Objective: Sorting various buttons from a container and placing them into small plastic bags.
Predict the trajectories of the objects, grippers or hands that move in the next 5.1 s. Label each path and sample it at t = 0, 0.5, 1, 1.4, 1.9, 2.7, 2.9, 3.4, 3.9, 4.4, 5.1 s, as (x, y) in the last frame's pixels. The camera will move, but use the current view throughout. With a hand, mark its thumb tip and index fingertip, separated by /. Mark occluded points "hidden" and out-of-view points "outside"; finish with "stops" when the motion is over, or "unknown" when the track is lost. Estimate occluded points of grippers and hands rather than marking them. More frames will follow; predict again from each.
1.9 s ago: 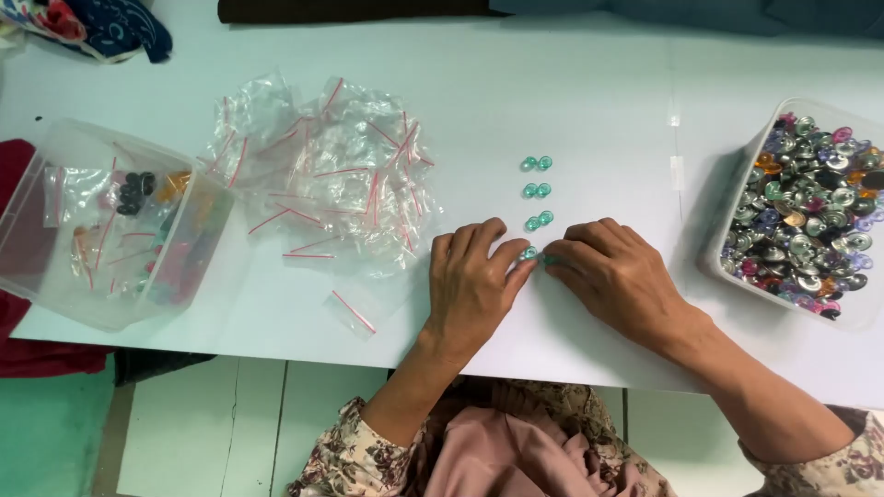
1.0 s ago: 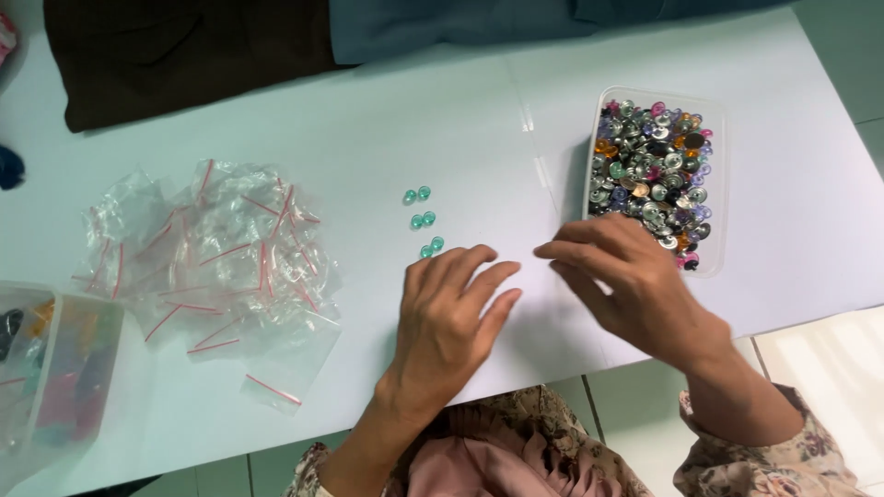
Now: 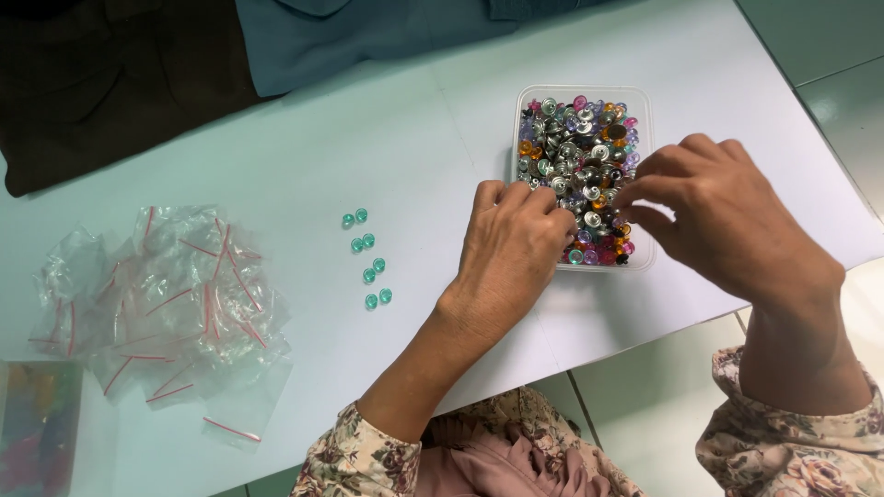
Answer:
small clear zip bag: (238, 418) (238, 418) (238, 418) (238, 418) (238, 418) (237, 456) (252, 457) (320, 222) (345, 243) (337, 253) (322, 242)
teal button: hidden hidden (528, 275) (405, 333) (378, 328) stops
teal button: hidden hidden (566, 249) (415, 326) (400, 333) stops
left hand: (557, 225)/(557, 235) (560, 238)/(572, 252) (523, 282)/(514, 272) (392, 345)/(380, 337) (373, 363)/(348, 354) outside/(185, 496) outside/(197, 463) (298, 237)/(282, 251) (342, 253)/(322, 257) (353, 280)/(315, 213) (334, 261)/(302, 214)
right hand: (623, 215)/(620, 208) (607, 225)/(608, 232) (568, 260)/(562, 245) (415, 332)/(402, 324) (397, 342)/(386, 326) (260, 491)/outside (274, 468)/(249, 476) (345, 216)/(321, 207) (354, 264)/(336, 248) (354, 274)/(346, 272) (369, 228)/(361, 232)

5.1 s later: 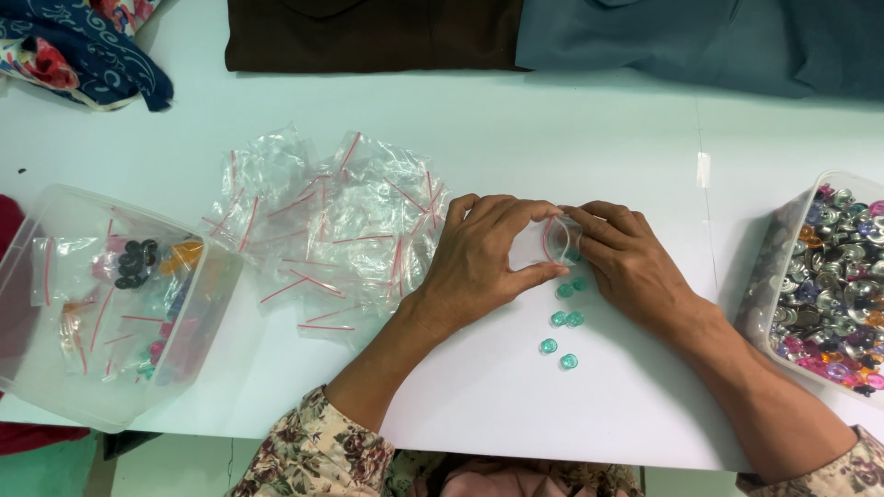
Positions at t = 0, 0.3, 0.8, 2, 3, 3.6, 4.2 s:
small clear zip bag: (543, 242) (544, 246) (555, 260) (548, 251) (537, 244) (554, 260) (531, 232)
pair of teal buttons: (572, 233) (573, 235) (568, 255) hidden hidden hidden hidden
pair of teal buttons: (570, 255) (570, 255) hidden (592, 243) hidden hidden hidden
pair of teal buttons: (570, 287) (570, 287) (570, 287) (570, 287) (562, 285) (613, 266) hidden
left hand: (562, 270)/(555, 210) (565, 272)/(557, 215) (584, 291)/(577, 229) (568, 276)/(563, 222) (561, 269)/(549, 221) (577, 287)/(565, 237) (557, 257)/(539, 208)
right hand: (581, 242)/(568, 242) (595, 240)/(579, 237) (599, 270)/(584, 265) (602, 249)/(592, 237) (570, 295)/(555, 274) (601, 268)/(602, 256) (573, 330)/(547, 301)

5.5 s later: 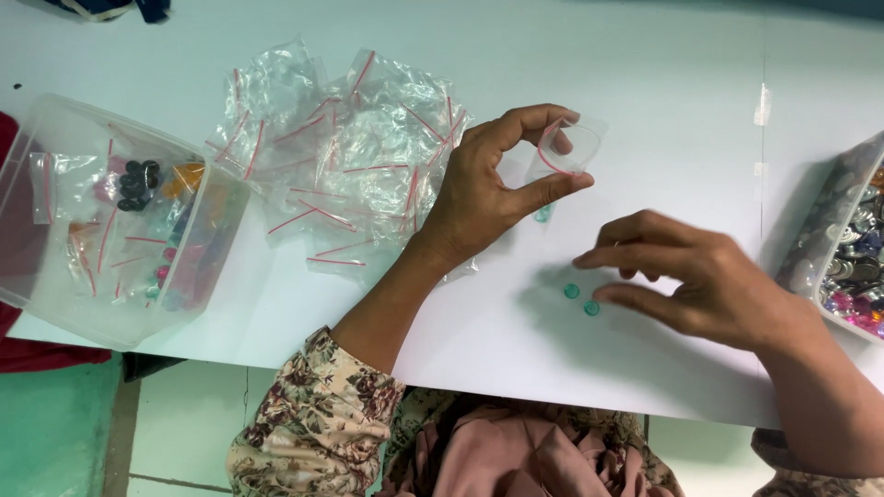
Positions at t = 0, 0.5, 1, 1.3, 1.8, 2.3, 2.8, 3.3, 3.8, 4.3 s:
small clear zip bag: (558, 163) (563, 173) (599, 226) (603, 202) (600, 195) (616, 213) (630, 208) (634, 171) (637, 186) (614, 194)
teal button: (570, 290) (600, 267) (637, 238) hidden hidden hidden hidden hidden hidden hidden
teal button: (591, 308) (613, 278) (641, 241) hidden hidden hidden hidden hidden hidden hidden
left hand: (586, 182)/(572, 122) (594, 202)/(584, 133) (625, 270)/(634, 197) (615, 239)/(635, 170) (592, 180)/(628, 189) (591, 209)/(603, 201) (600, 212)/(595, 212) (607, 223)/(608, 213) (614, 219)/(602, 197) (603, 199)/(594, 204)
right hand: (603, 301)/(580, 264) (593, 303)/(573, 290) (654, 242)/(650, 231) (694, 191)/(699, 164) (603, 225)/(612, 179) (634, 211)/(627, 203) (628, 218)/(619, 196) (629, 202)/(618, 198) (613, 215)/(620, 217) (632, 212)/(629, 211)

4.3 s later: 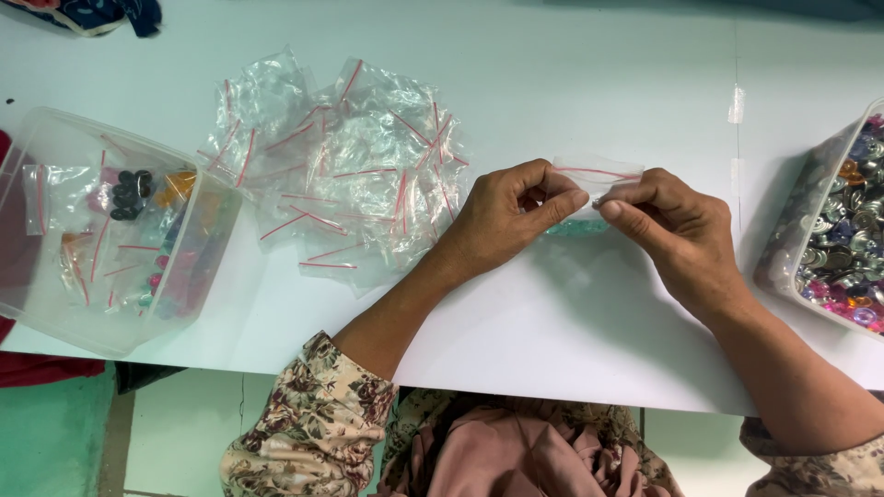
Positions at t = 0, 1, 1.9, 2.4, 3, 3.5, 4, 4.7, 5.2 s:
small clear zip bag: (591, 195) (587, 226) (594, 231) (583, 222) (412, 244) (124, 212) (125, 198) stops
left hand: (580, 199)/(572, 205) (594, 224)/(584, 218) (590, 222)/(581, 224) (590, 215)/(575, 215) (206, 285)/(208, 266) (179, 273)/(186, 261) (144, 314)/(97, 277) (688, 270)/(731, 178) (810, 237)/(865, 161)
right hand: (609, 211)/(606, 211) (620, 218)/(625, 213) (617, 227)/(614, 215) (619, 215)/(619, 208) (386, 248)/(393, 250) (55, 272)/(61, 259) (248, 223)/(248, 201) outside outside

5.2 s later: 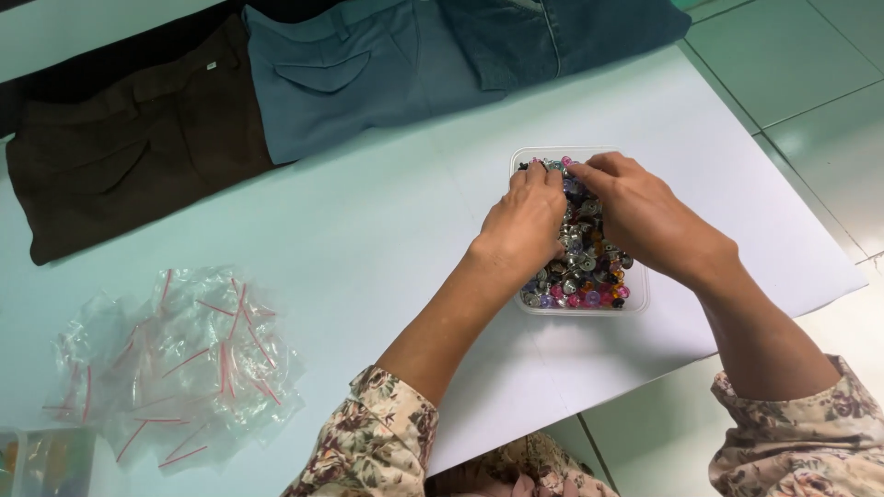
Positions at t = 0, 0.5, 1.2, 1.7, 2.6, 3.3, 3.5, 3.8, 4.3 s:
lavender button: hidden hidden hidden hidden (460, 249) (371, 269) (370, 267) (362, 271) (362, 271)
lavender button: hidden hidden hidden hidden (477, 252) (385, 262) (385, 262) (380, 264) (372, 268)
left hand: (553, 245)/(549, 183) (515, 224)/(537, 218) (540, 226)/(578, 183) (568, 233)/(553, 217) (462, 257)/(466, 241) (373, 274)/(371, 259) (374, 278)/(368, 255) (372, 265)/(373, 249) (519, 253)/(516, 240)
right hand: (615, 196)/(572, 172) (653, 196)/(587, 172) (609, 219)/(571, 211) (583, 232)/(563, 212) (491, 258)/(479, 244) (396, 263)/(392, 257) (395, 266)/(388, 256) (399, 275)/(384, 268) (544, 232)/(538, 222)

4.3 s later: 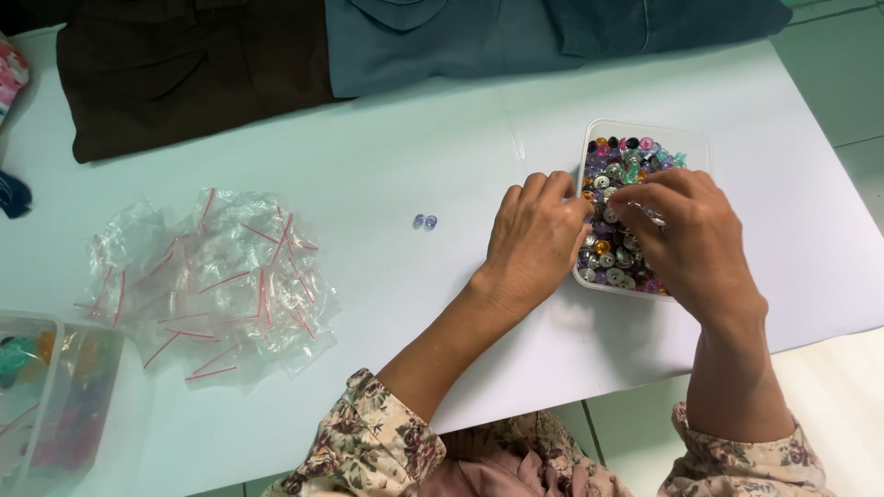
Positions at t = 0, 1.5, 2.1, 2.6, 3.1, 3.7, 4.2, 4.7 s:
lavender button: hidden (453, 246) (438, 247) (438, 241) (434, 241) stops
left hand: (585, 228)/(585, 214) (424, 264)/(417, 249) (420, 258)/(415, 243) (424, 258)/(416, 235) (499, 246)/(506, 233) (697, 231)/(681, 213) (662, 218)/(657, 208) (654, 225)/(658, 204)
right hand: (620, 209)/(616, 197) (457, 251)/(452, 240) (440, 250)/(438, 239) (445, 247)/(441, 232) (530, 257)/(520, 247) (720, 219)/(692, 208) (689, 224)/(682, 210) (676, 220)/(681, 213)

